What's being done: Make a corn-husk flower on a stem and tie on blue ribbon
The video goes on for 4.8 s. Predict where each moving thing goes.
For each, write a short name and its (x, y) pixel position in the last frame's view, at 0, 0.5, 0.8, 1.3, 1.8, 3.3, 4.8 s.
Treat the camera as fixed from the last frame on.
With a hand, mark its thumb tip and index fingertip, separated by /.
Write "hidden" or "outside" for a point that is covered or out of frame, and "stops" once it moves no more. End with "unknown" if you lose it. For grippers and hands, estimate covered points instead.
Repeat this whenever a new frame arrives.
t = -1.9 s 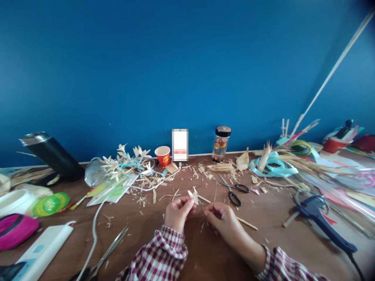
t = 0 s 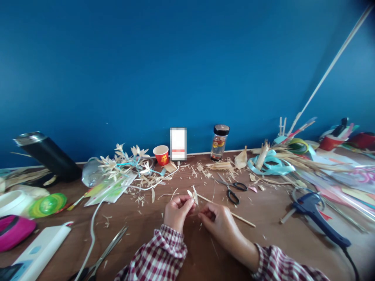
corn-husk flower on a thin stem: (193, 196) (193, 196) (195, 196) (195, 196) (195, 196) (202, 202) (196, 198)
left hand: (195, 199)/(191, 199) (194, 199)/(192, 200) (196, 200)/(193, 199) (199, 203)/(192, 196) (198, 204)/(192, 196) (207, 208)/(200, 200) (201, 204)/(200, 201)
right hand: (201, 216)/(200, 218) (201, 213)/(200, 216) (200, 215)/(198, 218) (199, 217)/(198, 220) (198, 219)/(199, 220) (206, 207)/(203, 209) (201, 213)/(203, 218)

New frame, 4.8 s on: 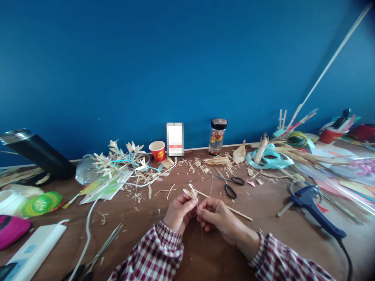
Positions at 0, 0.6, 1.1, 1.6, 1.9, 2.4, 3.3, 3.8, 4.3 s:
corn-husk flower on a thin stem: (192, 194) (192, 194) (191, 194) (191, 195) (191, 195) (194, 195) (195, 199) (199, 201) (199, 202)
left hand: (198, 200)/(196, 197) (197, 198)/(197, 196) (196, 197)/(196, 196) (194, 195)/(196, 201) (194, 195)/(196, 202) (184, 190)/(196, 197) (200, 201)/(198, 209) (204, 203)/(204, 212) (205, 206)/(205, 213)
right hand: (197, 209)/(200, 214) (195, 210)/(200, 214) (194, 211)/(199, 215) (194, 211)/(200, 215) (194, 211)/(200, 216) (194, 210)/(200, 215) (198, 204)/(200, 203) (204, 199)/(202, 203) (203, 200)/(202, 204)

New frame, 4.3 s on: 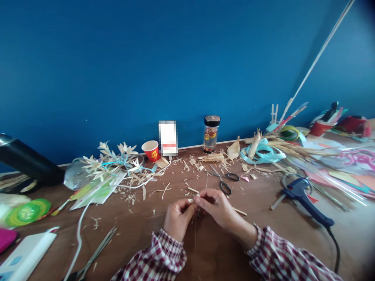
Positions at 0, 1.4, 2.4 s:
corn-husk flower on a thin stem: (193, 201) (181, 190) (182, 190)
loose thin wire: (206, 186) (204, 198) (212, 181)
left hand: (199, 204)/(199, 211) (185, 194)/(184, 196) (187, 195)/(184, 195)
right hand: (197, 198)/(196, 203) (214, 182)/(211, 185) (237, 193)/(235, 196)

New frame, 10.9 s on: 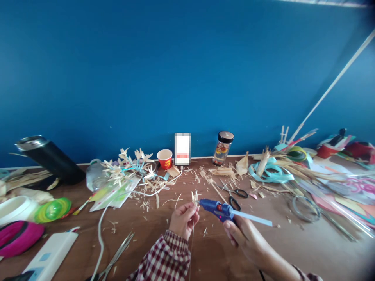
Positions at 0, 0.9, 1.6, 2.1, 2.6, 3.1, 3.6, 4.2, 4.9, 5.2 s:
corn-husk flower on a thin stem: (195, 199) (195, 199) (195, 199) (196, 199) (194, 199) (191, 196) (187, 197) (188, 197) (165, 202) (144, 224)
blue hot glue gun: (222, 211) (223, 211) (224, 210) (224, 209) (227, 208) (256, 199) (313, 218) (316, 217) (312, 218) (312, 218)
left hand: (195, 206)/(195, 206) (195, 206)/(195, 206) (195, 206)/(195, 205) (195, 206)/(195, 205) (195, 206)/(194, 205) (194, 205)/(193, 201) (192, 204)/(191, 200) (191, 206)/(191, 200) (171, 212)/(168, 207) (150, 235)/(146, 230)
right hand: (225, 221)/(225, 229) (225, 220)/(227, 232) (226, 220)/(228, 233) (225, 219)/(228, 233) (228, 219)/(227, 231) (262, 214)/(265, 204) (316, 230)/(322, 227) (322, 228)/(335, 225) (218, 187)/(215, 188) (176, 190)/(175, 191)

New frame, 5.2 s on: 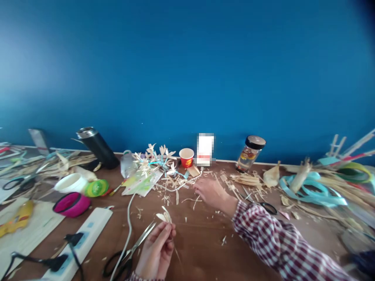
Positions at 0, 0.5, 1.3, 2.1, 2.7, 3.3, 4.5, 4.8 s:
corn-husk flower on a thin stem: (166, 217) (163, 218) (171, 216) (179, 206) (204, 196) (205, 198) (212, 202) (219, 208)
small corn-husk petal: hidden hidden (182, 182) (193, 207) (218, 201) (213, 205) hidden hidden
left hand: (171, 229)/(167, 223) (167, 229)/(164, 224) (177, 222)/(173, 221) (185, 213)/(182, 212) (211, 202)/(208, 202) (210, 202)/(208, 203) (217, 207)/(215, 212) (223, 215)/(221, 220)
right hand: (197, 190)/(196, 191) (179, 198)/(180, 197) (184, 182)/(183, 185) (193, 195)/(194, 196) (221, 196)/(220, 198) (216, 206)/(217, 206) (226, 199)/(227, 207) (227, 203)/(222, 202)

